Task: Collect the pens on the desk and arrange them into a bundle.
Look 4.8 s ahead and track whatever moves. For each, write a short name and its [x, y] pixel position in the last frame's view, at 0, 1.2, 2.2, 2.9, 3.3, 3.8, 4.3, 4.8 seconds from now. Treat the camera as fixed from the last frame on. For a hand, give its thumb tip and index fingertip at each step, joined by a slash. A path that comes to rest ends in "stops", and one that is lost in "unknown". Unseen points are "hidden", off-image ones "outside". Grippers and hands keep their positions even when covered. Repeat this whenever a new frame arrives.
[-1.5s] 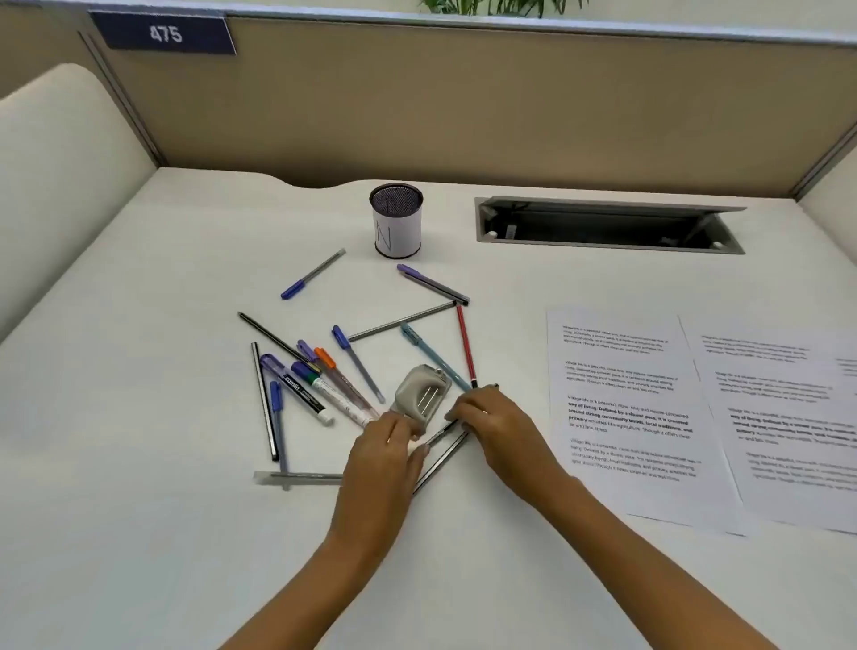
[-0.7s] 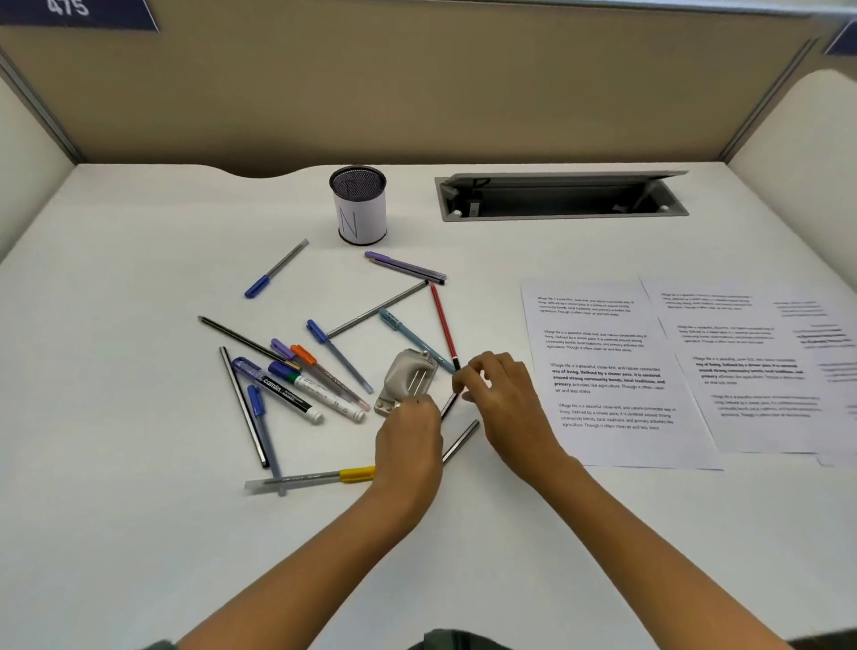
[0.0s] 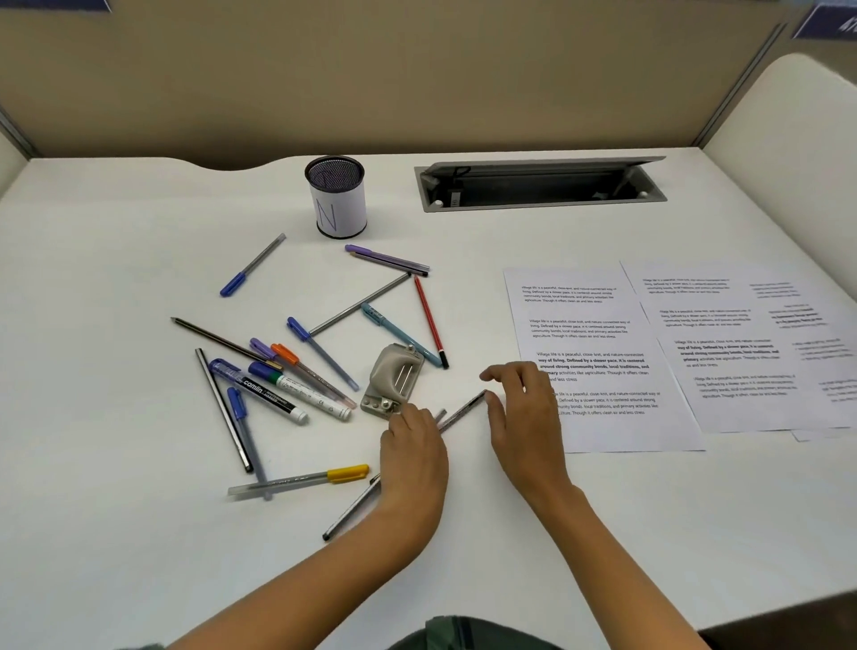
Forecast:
bundle of pens and pencils: [408, 456] [337, 299] [349, 245] [294, 293] [315, 317] [339, 292] [437, 201] [441, 259]
left hand: [414, 425]/[417, 412] [349, 307]/[339, 302] [341, 263]/[340, 270] [298, 257]/[294, 285] [324, 276]/[330, 287] [293, 257]/[364, 259] [287, 268]/[335, 277] [265, 311]/[306, 319]
right hand: [495, 394]/[487, 374] [391, 329]/[424, 300] [412, 274]/[425, 259] [392, 274]/[403, 264] [384, 255]/[385, 264] [310, 282]/[332, 292] [420, 198]/[415, 202] [424, 262]/[425, 263]

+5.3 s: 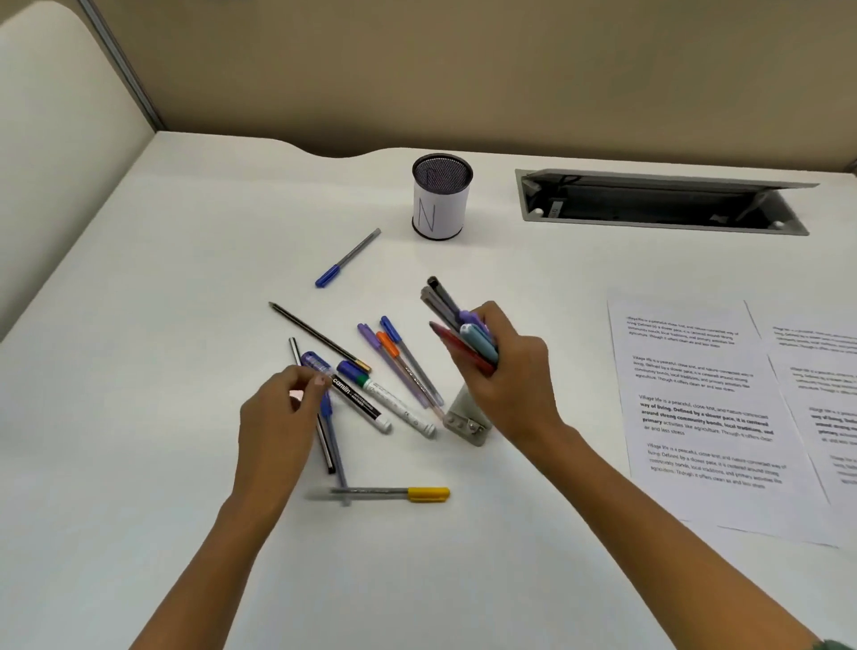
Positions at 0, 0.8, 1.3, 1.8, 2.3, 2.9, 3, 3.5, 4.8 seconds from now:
bundle of pens and pencils: [471, 340] [455, 413] [462, 413] [465, 421] [429, 431] [418, 401] [427, 400] [393, 430] [474, 397]
left hand: [319, 375]/[331, 382] [374, 431]/[368, 435] [337, 418]/[323, 417] [288, 440]/[272, 449] [284, 434]/[283, 450] [347, 423]/[380, 437] [337, 416]/[371, 421] [355, 406]/[389, 403] [317, 371]/[289, 355]
right hand: [445, 341]/[464, 324] [427, 410]/[444, 411] [437, 393]/[438, 421] [441, 403]/[446, 436] [388, 421]/[407, 438] [386, 380]/[387, 400] [396, 377]/[394, 400] [358, 426]/[368, 401] [444, 375]/[450, 393]

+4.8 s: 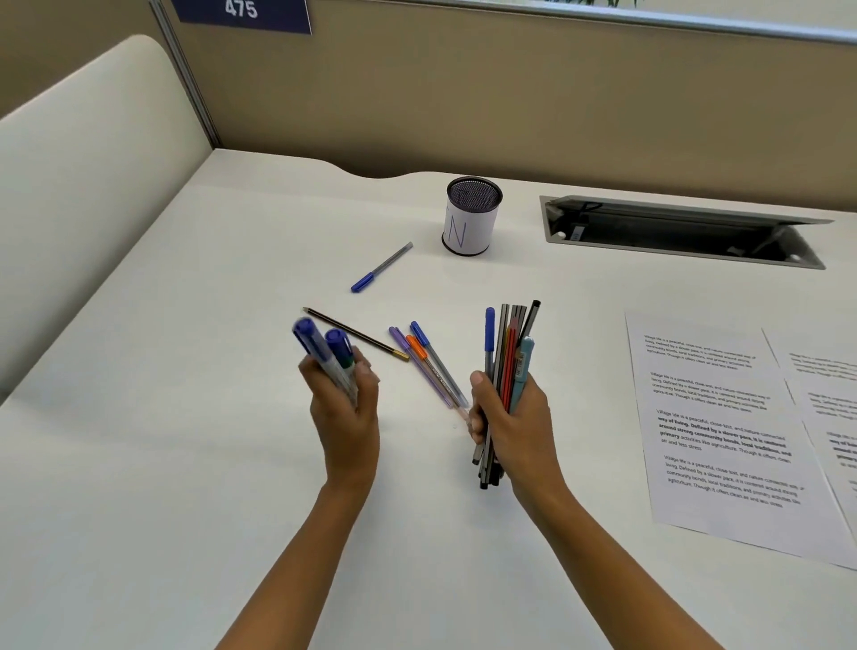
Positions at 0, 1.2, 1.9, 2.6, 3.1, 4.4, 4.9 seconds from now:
bundle of pens and pencils: [502, 393] [433, 353] [432, 354] [429, 362] [463, 345] [508, 356] [509, 349]
left hand: [360, 359]/[337, 342] [341, 369]/[346, 372] [382, 363]/[390, 368] [379, 334]/[433, 349] [366, 327]/[346, 338] [369, 248]/[351, 266] [372, 267]/[361, 267]
right hand: [476, 370]/[480, 389] [437, 374]/[437, 358] [408, 364]/[419, 360] [392, 370]/[412, 367] [439, 343]/[446, 345] [481, 351]/[485, 351] [481, 341]/[484, 345]

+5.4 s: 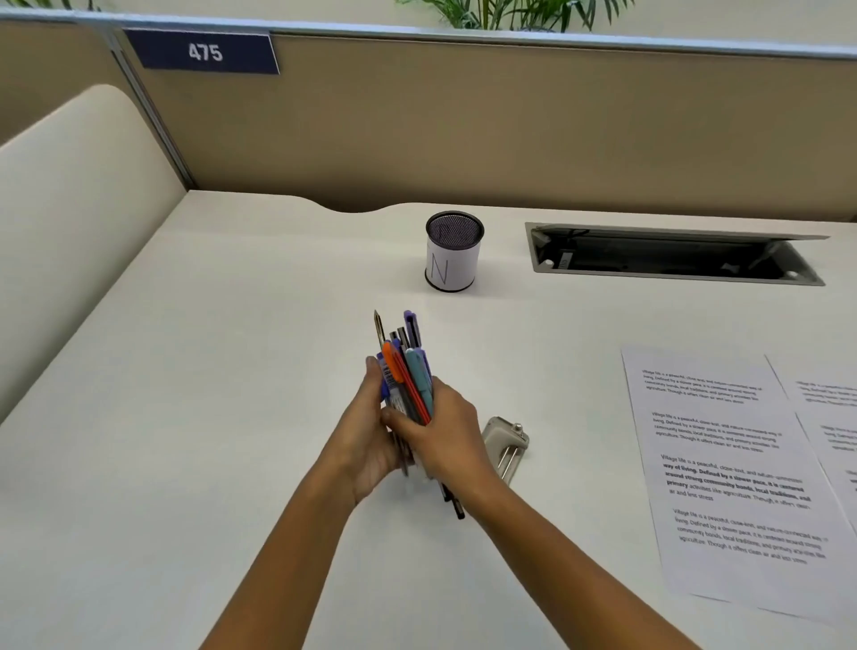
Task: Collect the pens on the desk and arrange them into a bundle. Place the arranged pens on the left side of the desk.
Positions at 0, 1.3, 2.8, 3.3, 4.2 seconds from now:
bundle of pens and pencils: [412, 402] [362, 403] [267, 385] [236, 430] [243, 448]
left hand: [380, 356]/[431, 367] [409, 389]/[355, 373] [301, 364]/[275, 358] [285, 410]/[229, 420] [305, 423]/[217, 413]
right hand: [385, 401]/[402, 376] [351, 405]/[341, 406] [358, 428]/[361, 408] [362, 428]/[359, 425] [366, 425]/[361, 426]

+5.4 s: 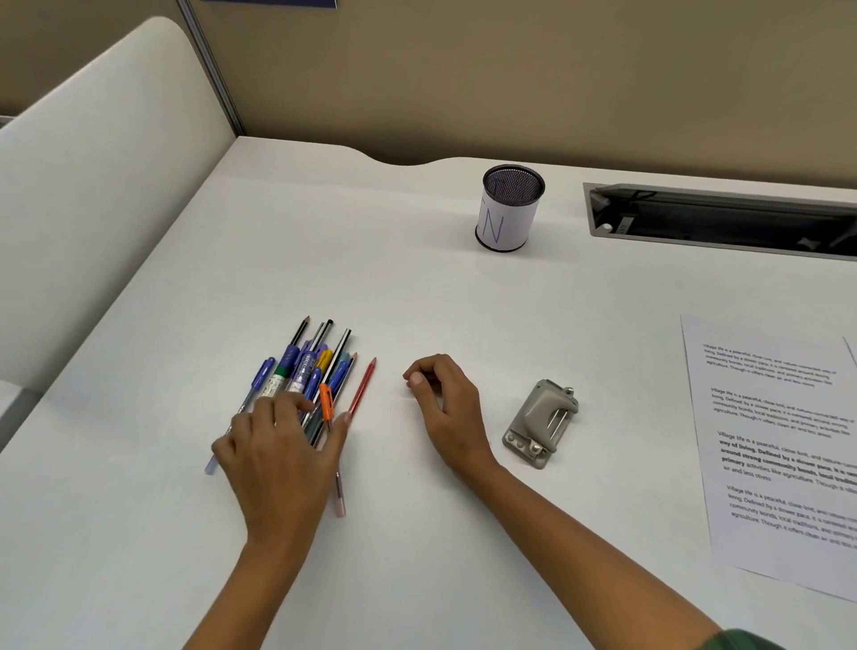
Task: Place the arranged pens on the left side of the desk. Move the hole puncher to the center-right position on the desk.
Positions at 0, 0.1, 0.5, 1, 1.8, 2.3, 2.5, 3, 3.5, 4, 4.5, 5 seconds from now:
bundle of pens and pencils: [295, 406] [294, 407] [296, 404] [288, 395] [286, 387] [283, 390] [295, 378] stops
grey metal hole puncher: [541, 422] [541, 422] [541, 422] [541, 422] [541, 422] [541, 422] [541, 422] [549, 422] [552, 428] [555, 427] [649, 388] [741, 280]
left hand: [341, 416]/[297, 414] [340, 430]/[310, 422] [352, 407]/[307, 380] [344, 387]/[263, 361] [347, 374]/[266, 347] [336, 334]/[283, 311] [379, 364]/[347, 333] [463, 425]/[439, 376] [456, 425]/[439, 380] [461, 427]/[440, 380] [539, 412]/[508, 362] [600, 394]/[555, 345]
right hand: [418, 377]/[411, 382] [418, 376]/[410, 381] [420, 376]/[411, 382] [420, 375]/[412, 383] [421, 375]/[413, 384] [422, 376]/[413, 381] [431, 380]/[424, 368] [524, 405]/[571, 392] [567, 430]/[567, 389] [516, 433]/[599, 394] [603, 390]/[705, 363] [689, 277]/[782, 269]

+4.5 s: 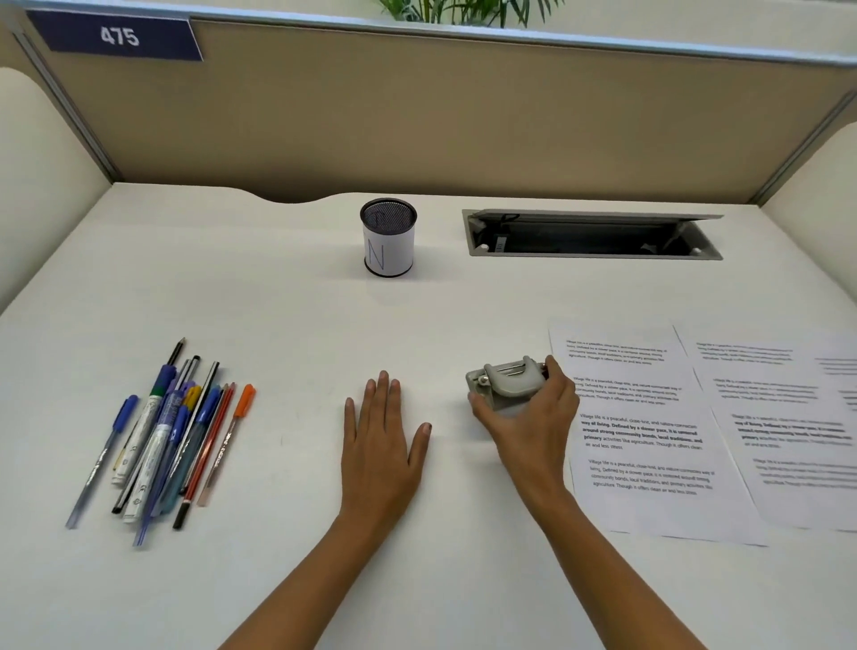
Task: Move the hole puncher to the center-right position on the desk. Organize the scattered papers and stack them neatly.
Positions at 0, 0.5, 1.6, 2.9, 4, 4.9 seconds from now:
grey metal hole puncher: [508, 383] [576, 283] [557, 258] [600, 269] stops
printed paper sheet: [777, 426] [777, 426] [777, 426] [777, 426] [743, 438] [833, 422]
left hand: [423, 420]/[393, 378] [477, 396]/[437, 357] [479, 392]/[445, 353] [622, 481]/[565, 431] [599, 490]/[556, 441] [593, 488]/[552, 444]
right hand: [474, 391]/[554, 355] [540, 284]/[609, 270] [525, 258]/[586, 248] [698, 462]/[727, 431] [805, 465]/[845, 466] outside

